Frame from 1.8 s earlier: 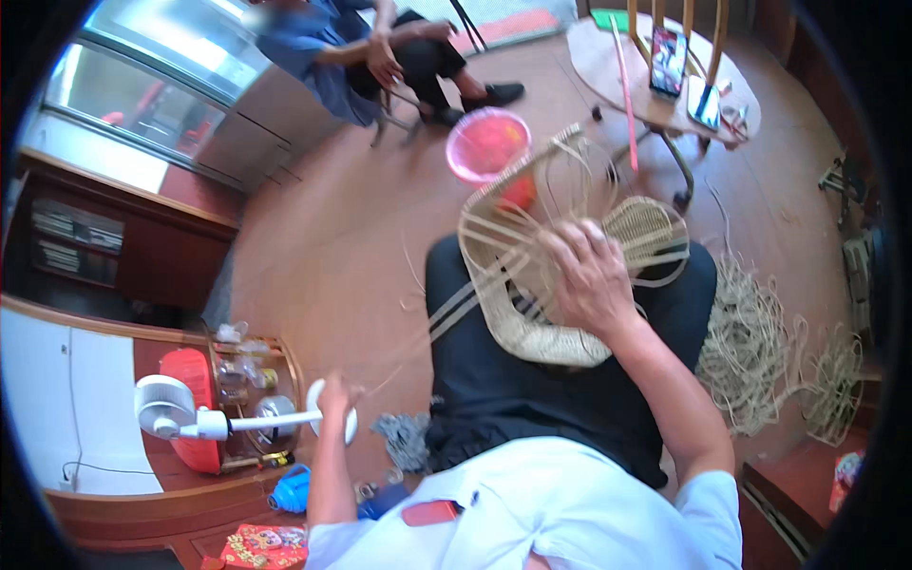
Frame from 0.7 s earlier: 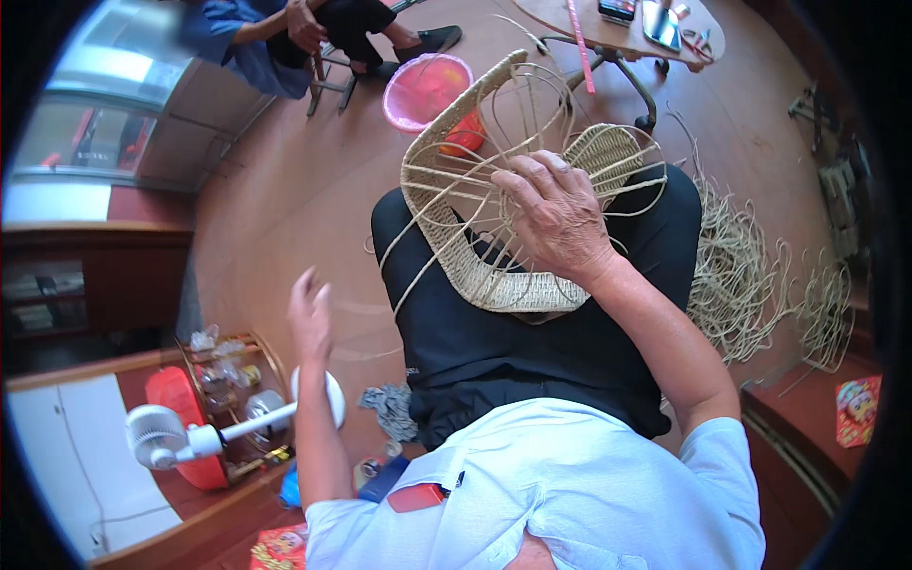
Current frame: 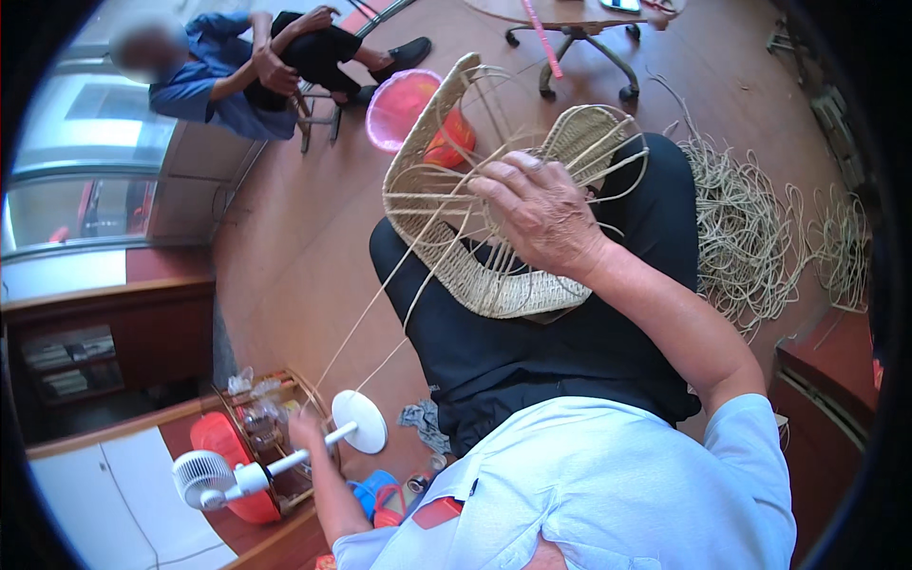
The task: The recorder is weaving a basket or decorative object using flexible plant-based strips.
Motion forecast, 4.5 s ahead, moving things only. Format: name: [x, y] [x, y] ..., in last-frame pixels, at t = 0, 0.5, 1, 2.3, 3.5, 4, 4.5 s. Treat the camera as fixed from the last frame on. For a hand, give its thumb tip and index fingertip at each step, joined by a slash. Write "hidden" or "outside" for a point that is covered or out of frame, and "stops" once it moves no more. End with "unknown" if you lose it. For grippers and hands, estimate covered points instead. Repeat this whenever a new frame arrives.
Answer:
long weaving strand: [356, 325] [371, 324] [394, 335] [394, 292] [370, 311] [378, 274] [382, 297]
left hand: [306, 411]/[301, 413] [449, 283]/[437, 263] [490, 287]/[491, 277] [524, 321]/[529, 302] [503, 294]/[496, 286] [491, 287]/[488, 287] [561, 292]/[565, 278]
right hand: [505, 210]/[481, 182] [508, 210]/[480, 181] [492, 209]/[475, 166] [505, 233]/[468, 169] unknown

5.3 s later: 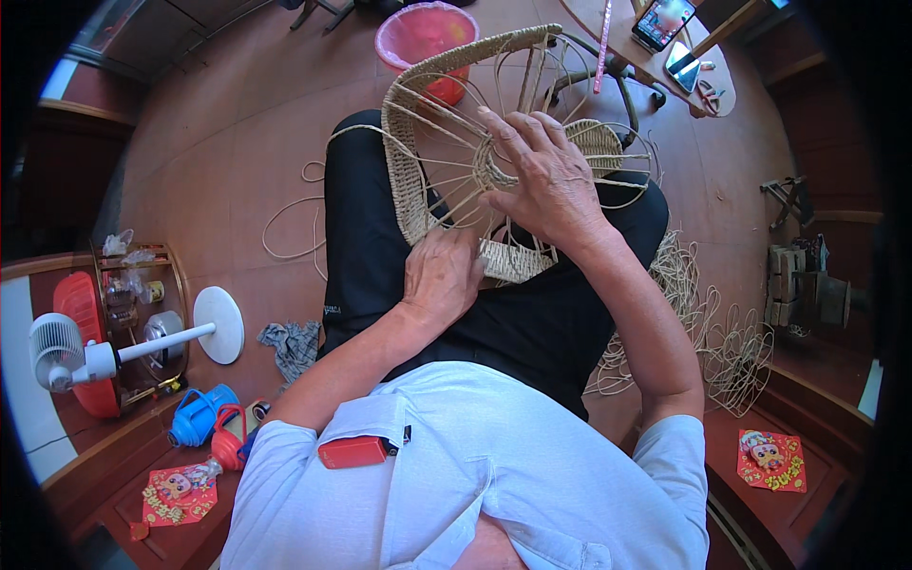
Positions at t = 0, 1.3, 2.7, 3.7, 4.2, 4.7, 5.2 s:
partly woven basket: [496, 160] [529, 100] [515, 106] [511, 108] [499, 89] [494, 146] [504, 164]
long weaving strand: [321, 192] [288, 168] [329, 187] [299, 265] [259, 227] [259, 227] [404, 127]
left hand: [474, 260]/[470, 254] [513, 255]/[513, 248] [286, 211]/[281, 190] [235, 327]/[238, 331] [386, 159]/[360, 113] [367, 63]/[386, 29] [386, 126]/[375, 76]

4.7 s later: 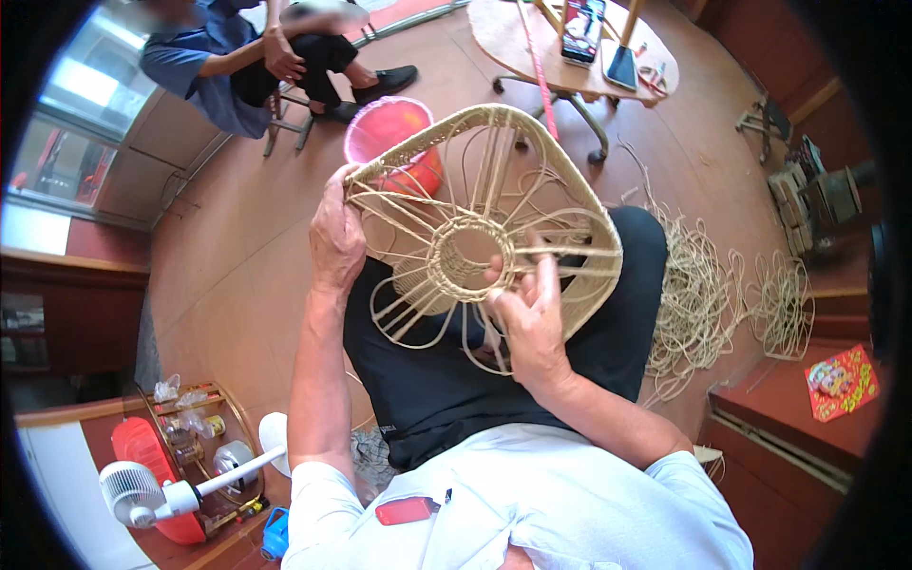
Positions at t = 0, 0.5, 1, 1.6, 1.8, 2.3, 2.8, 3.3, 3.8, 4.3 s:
partly woven basket: [482, 239] [496, 252] [492, 252] stops
long weaving strand: [353, 379] [399, 251] [410, 272] [396, 210] [406, 202] [371, 207] [418, 244] [362, 209] [379, 229] [377, 301]
left hand: [345, 198]/[348, 161] [383, 254]/[357, 214] [391, 288]/[389, 291] [386, 159]/[375, 156] [412, 207]/[398, 196] [428, 196]/[414, 192] [435, 275]/[420, 255] [353, 208]/[353, 211] [408, 246]/[400, 219] [357, 344]/[344, 313]
right hand: [492, 294]/[522, 236] [517, 305]/[542, 248] [498, 245]/[481, 218] [488, 248]/[460, 219] [488, 247]/[462, 221] [497, 244]/[465, 223] [497, 245]/[448, 230] [483, 264]/[438, 242] [482, 264]/[443, 243] [472, 264]/[450, 248]

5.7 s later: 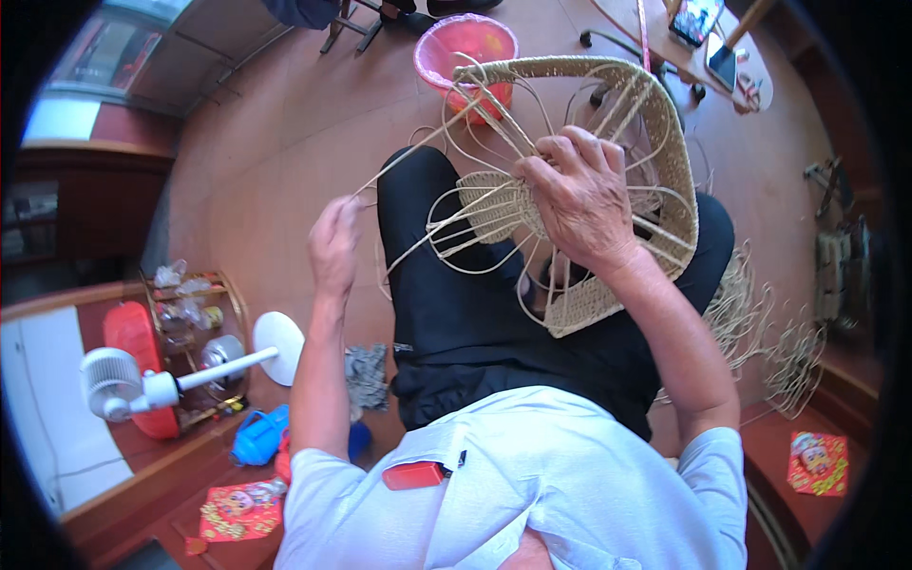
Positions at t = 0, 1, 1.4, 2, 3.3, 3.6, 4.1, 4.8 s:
long weaving strand: [392, 168] [442, 157] [423, 237] [483, 263] [357, 266] [355, 267] [359, 265] [404, 226]
left hand: [349, 209]/[361, 209] [415, 180]/[413, 171] [412, 244]/[406, 233] [465, 290]/[461, 287] [460, 218]/[460, 216] [469, 225]/[461, 215] [470, 226]/[461, 217] [497, 258]/[497, 250]
right hand: [535, 182]/[526, 169] [537, 188]/[527, 170] [532, 184]/[525, 168] [512, 193]/[521, 169] [513, 193]/[530, 176] [510, 194]/[526, 175] [511, 192]/[525, 172] [513, 186]/[525, 171]

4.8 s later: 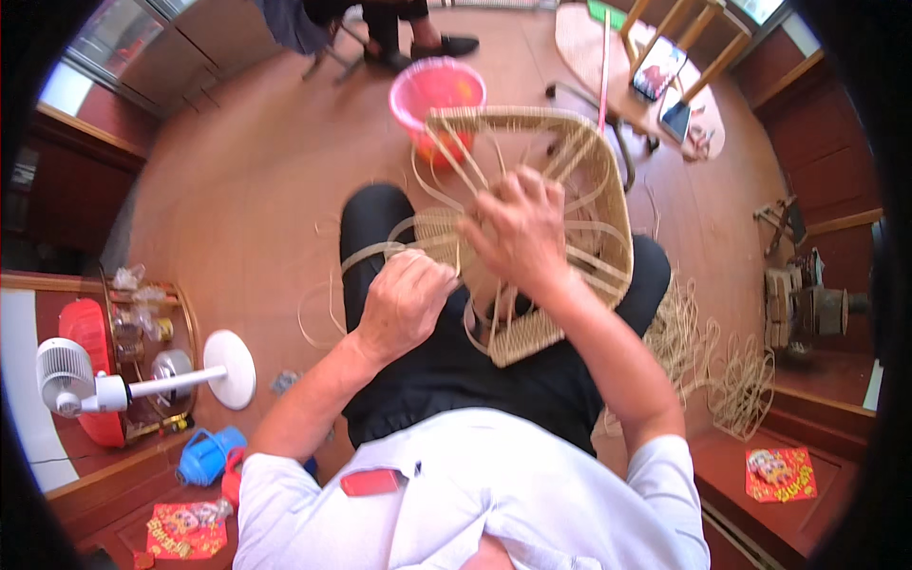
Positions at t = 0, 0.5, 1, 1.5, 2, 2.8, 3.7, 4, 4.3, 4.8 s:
partly woven basket: [520, 231] [513, 232] [513, 233] [513, 232] [514, 234] [513, 233] [523, 222] [518, 186] [522, 187] [511, 195]
long weaving strand: [363, 254] [368, 250] [361, 247] [360, 241] [360, 237] [376, 253] [368, 246] [407, 255] [334, 224] [321, 262]
left hand: [447, 289]/[447, 282] [472, 311]/[475, 305] [405, 276]/[404, 272] [413, 282]/[416, 269] [420, 275]/[416, 269] [524, 329]/[525, 330] [540, 380]/[549, 370] [437, 342]/[443, 328] [254, 265]/[260, 256] [209, 348]/[211, 344]
right hand: [465, 225]/[478, 211] [474, 238]/[470, 204] [466, 248]/[473, 209] [472, 246]/[476, 209] [472, 242]/[476, 205] [497, 227]/[476, 204] [494, 204]/[480, 191] [539, 157]/[542, 135] [535, 183]/[552, 157] [540, 195]/[561, 178]

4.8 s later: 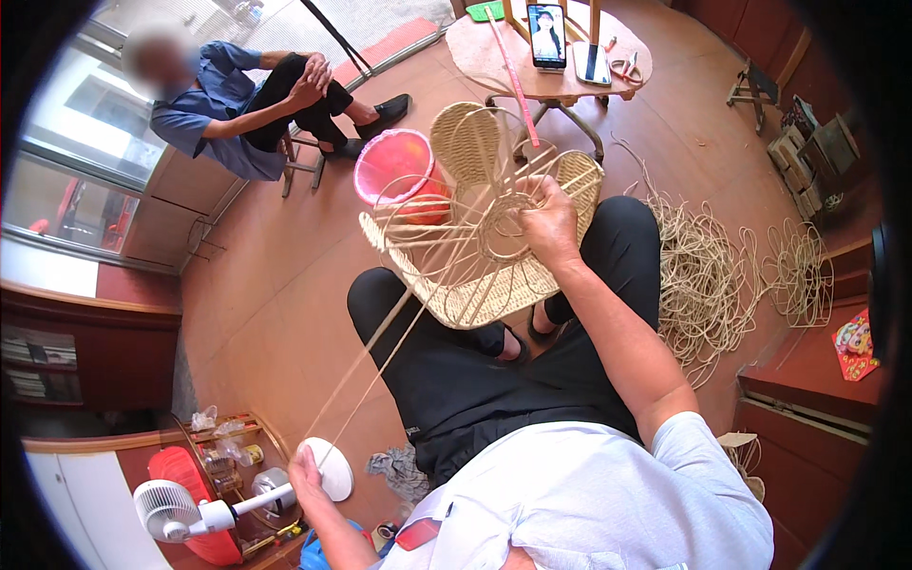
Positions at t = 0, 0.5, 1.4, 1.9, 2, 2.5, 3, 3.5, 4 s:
partly woven basket: [484, 225] [481, 242] [495, 270] [495, 266] [492, 266] [493, 274] [488, 276] [484, 262] [488, 264]
long weaving strand: [370, 349] [399, 346] [387, 370] [371, 320] [354, 331] [400, 332] [358, 351] [414, 280] [444, 217]
left hand: [298, 456]/[299, 452] [340, 405]/[343, 404] [452, 292]/[448, 293] [311, 358]/[309, 365] [287, 375]/[286, 382] [367, 358]/[355, 333] [430, 303]/[428, 309] [396, 279]/[390, 286] [434, 229]/[440, 230]
right hand: [508, 212]/[518, 187] [499, 233]/[507, 216] [512, 273]/[518, 250] [508, 268]/[514, 244] [505, 266]/[509, 242] [508, 269]/[508, 240] [533, 278]/[535, 235] [468, 262]/[478, 254] [468, 248]/[464, 218]

